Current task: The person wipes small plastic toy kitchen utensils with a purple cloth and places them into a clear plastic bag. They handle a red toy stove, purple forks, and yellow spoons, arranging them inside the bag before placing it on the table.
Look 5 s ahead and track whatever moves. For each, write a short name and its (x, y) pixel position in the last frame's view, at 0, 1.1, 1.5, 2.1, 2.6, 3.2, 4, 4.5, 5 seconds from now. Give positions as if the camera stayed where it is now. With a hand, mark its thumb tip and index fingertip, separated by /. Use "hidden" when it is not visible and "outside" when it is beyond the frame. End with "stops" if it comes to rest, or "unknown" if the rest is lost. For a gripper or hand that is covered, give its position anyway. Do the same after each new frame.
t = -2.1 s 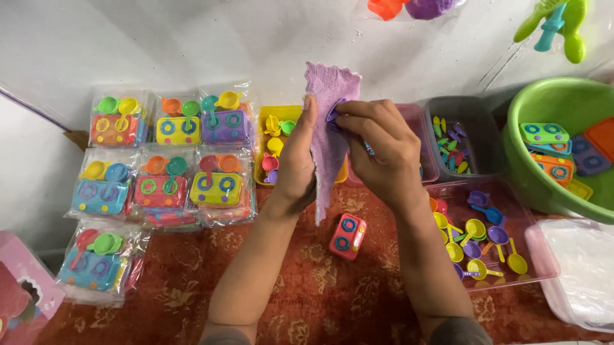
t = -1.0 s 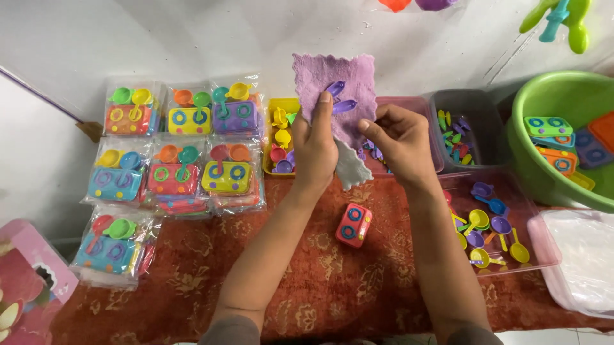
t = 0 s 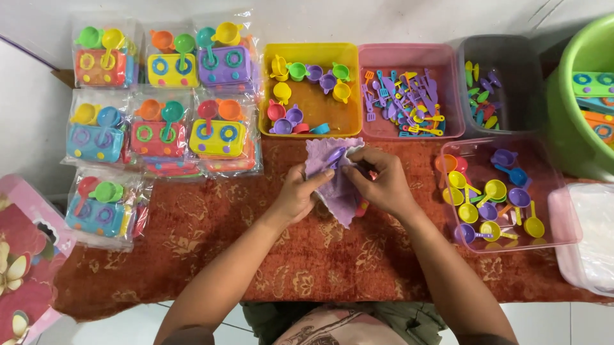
purple cloth: (336, 177) (329, 179) (327, 177) (329, 182) (327, 185) (328, 186) (326, 186) (326, 187) (331, 179)
pair of small purple toy vegetables: (335, 156) (336, 157) (334, 156) (332, 158) (330, 163) (333, 170) (332, 171) (330, 172) (329, 162)
left hand: (333, 173)/(331, 167) (336, 172)/(328, 163) (336, 169)/(327, 160) (331, 160)/(327, 173) (334, 161)/(326, 168) (334, 158)/(324, 170) (331, 154)/(323, 168) (327, 161)/(322, 172) (320, 163)/(316, 173)
right hand: (348, 171)/(347, 166) (345, 168)/(340, 159) (337, 171)/(333, 164) (339, 168)/(333, 163) (333, 173)/(334, 163) (343, 165)/(334, 160) (341, 164)/(333, 162) (335, 172)/(328, 165) (358, 154)/(356, 140)

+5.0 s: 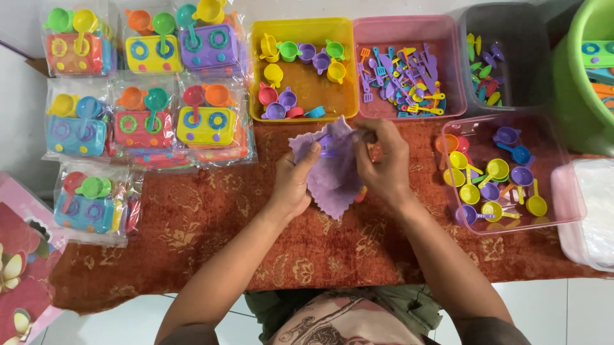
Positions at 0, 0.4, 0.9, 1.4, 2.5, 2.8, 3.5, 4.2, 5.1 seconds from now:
purple cloth: (329, 167) (326, 170) (316, 165) (314, 157) (310, 152) (311, 152) (332, 62) (344, 50) (398, 31)
pair of small purple toy vegetables: (326, 148) (324, 146) (314, 171) (343, 206) (354, 211) stops
purple toy knife, spoon and spatula set: hidden hidden hidden hidden (415, 41) (414, 47) (340, 41) (351, 24) outside
left hand: (316, 149)/(313, 160) (307, 138)/(316, 152) (274, 127)/(299, 120) (306, 142)/(303, 148) (284, 142)/(303, 127) (285, 143)/(306, 129) (311, 42)/(319, 27) (332, 42)/(342, 48) (348, 64)/(367, 17)
right hand: (357, 140)/(354, 124) (333, 151)/(326, 148) (372, 170)/(367, 165) (329, 214)/(329, 201) (430, 37)/(436, 28) (425, 51)/(427, 43) (420, 41)/outside (389, 68)/(382, 67) (421, 38)/(435, 27)

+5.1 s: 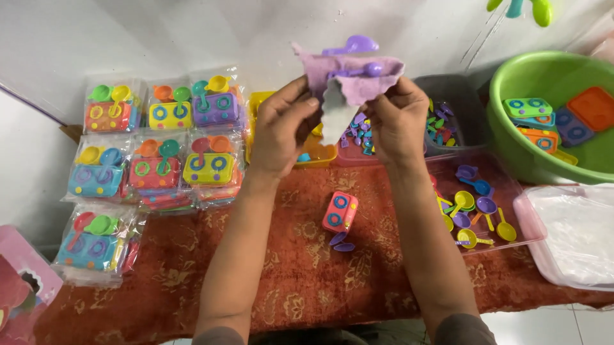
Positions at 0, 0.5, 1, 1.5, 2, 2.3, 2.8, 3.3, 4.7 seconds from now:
purple cloth: (347, 84) (349, 92) (344, 92) (343, 86) (331, 144) (326, 177) (327, 170) (320, 176) (321, 196)
purple toy knife, spoon and spatula set: (355, 59) (355, 73) (348, 66) (341, 53) (338, 132) (344, 163) hidden hidden hidden
left hand: (314, 102)/(324, 76) (330, 96)/(329, 102) (321, 98)/(325, 87) (335, 97)/(326, 81) (321, 152)/(320, 151) (319, 188)/(324, 183) (294, 175)/(304, 169) (318, 190)/(315, 180) (311, 176)/(316, 189)
right hand: (366, 91)/(373, 83) (370, 91)/(367, 86) (357, 90)/(361, 78) (354, 92)/(350, 80) (338, 147)/(342, 145) (338, 175)/(341, 173) (334, 174)/(340, 171) (328, 182)/(337, 179) (328, 182)/(336, 176)

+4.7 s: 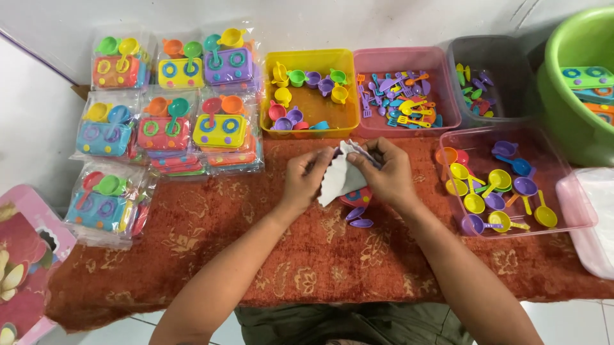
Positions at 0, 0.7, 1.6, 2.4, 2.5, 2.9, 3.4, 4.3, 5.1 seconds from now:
purple cloth: (342, 172) (341, 177) (347, 174) (341, 169) (346, 167) (335, 183) (331, 169) (335, 159) (334, 165)
purple toy knife, spoon and spatula set: hidden hidden hidden (362, 155) (363, 150) (349, 182) (360, 187) (380, 198) (380, 198)
left hand: (333, 150)/(337, 164) (339, 164)/(339, 151) (343, 168)/(339, 157) (341, 155)/(338, 148) (338, 152)/(336, 144) (317, 142)/(320, 140) (318, 131)/(323, 136) (319, 149)/(315, 138) (317, 155)/(322, 147)
right hand: (350, 158)/(359, 152) (353, 157)/(352, 154) (354, 155)/(358, 145) (354, 159)/(357, 142) (356, 156)/(368, 126) (349, 157)/(346, 151) (368, 153)/(372, 156) (482, 69)/(482, 63) (484, 77)/(490, 50)

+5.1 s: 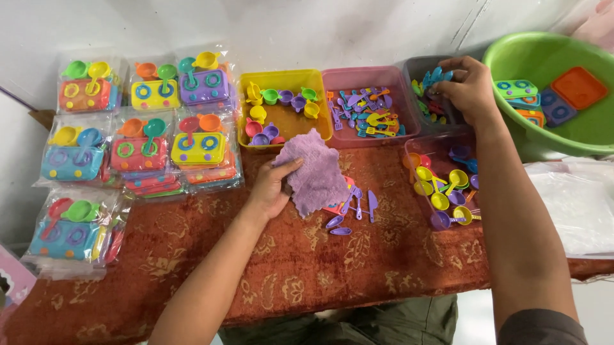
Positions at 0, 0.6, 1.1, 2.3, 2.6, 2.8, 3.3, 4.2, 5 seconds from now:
purple cloth: (314, 173) (309, 175) (301, 172) (310, 164) (301, 169) (300, 171) (298, 173) (301, 165) (296, 163)
small blue toy piece: (437, 77) (431, 85) (304, 151) (304, 161) (300, 165) (296, 170) (302, 162) (302, 163) (295, 166)
left hand: (297, 164)/(301, 157) (290, 159)/(297, 154) (283, 145)/(284, 149) (297, 150)/(303, 155) (288, 157)/(294, 162) (285, 162)/(290, 169) (284, 160)/(297, 161) (286, 162)/(297, 165) (282, 163)/(291, 165)
right hand: (438, 88)/(441, 65) (438, 92)/(442, 89) (309, 160)/(309, 151) (316, 167)/(307, 167) (311, 174)/(304, 172) (306, 179)/(301, 177) (311, 170)/(303, 168) (310, 169)/(302, 167) (299, 176)/(294, 174)

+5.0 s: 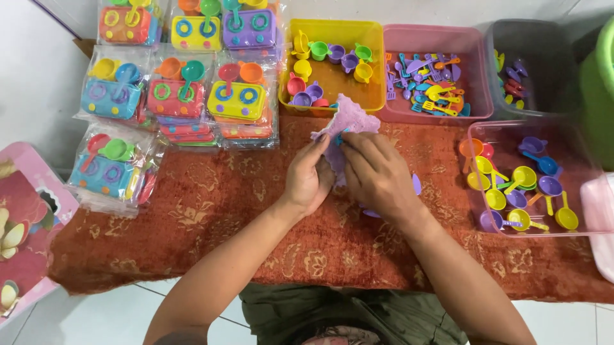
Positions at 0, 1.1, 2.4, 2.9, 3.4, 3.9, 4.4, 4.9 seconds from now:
purple cloth: (343, 134) (352, 148) (329, 138) (329, 134) (326, 142) (302, 142) (316, 130) (329, 133)
small blue toy piece: (341, 137) (375, 122) (383, 160) (383, 160) (383, 160) hidden hidden hidden
yellow toy cup: (363, 72) (363, 72) (358, 75) (336, 87) (328, 121) (312, 126) hidden hidden
left hand: (328, 132)/(338, 135) (327, 135)/(339, 136) (305, 121)/(322, 115) (299, 112)/(320, 108) (309, 109)/(309, 110) (323, 127)/(313, 114) (316, 125)/(315, 138) (341, 139)/(336, 129)
right hand: (347, 150)/(341, 147) (382, 134)/(379, 130) (357, 74)/(357, 58) (332, 89)/(333, 80) (351, 122)/(361, 104) (318, 165)/(322, 156) (335, 151)/(337, 135) (340, 146)/(356, 155)

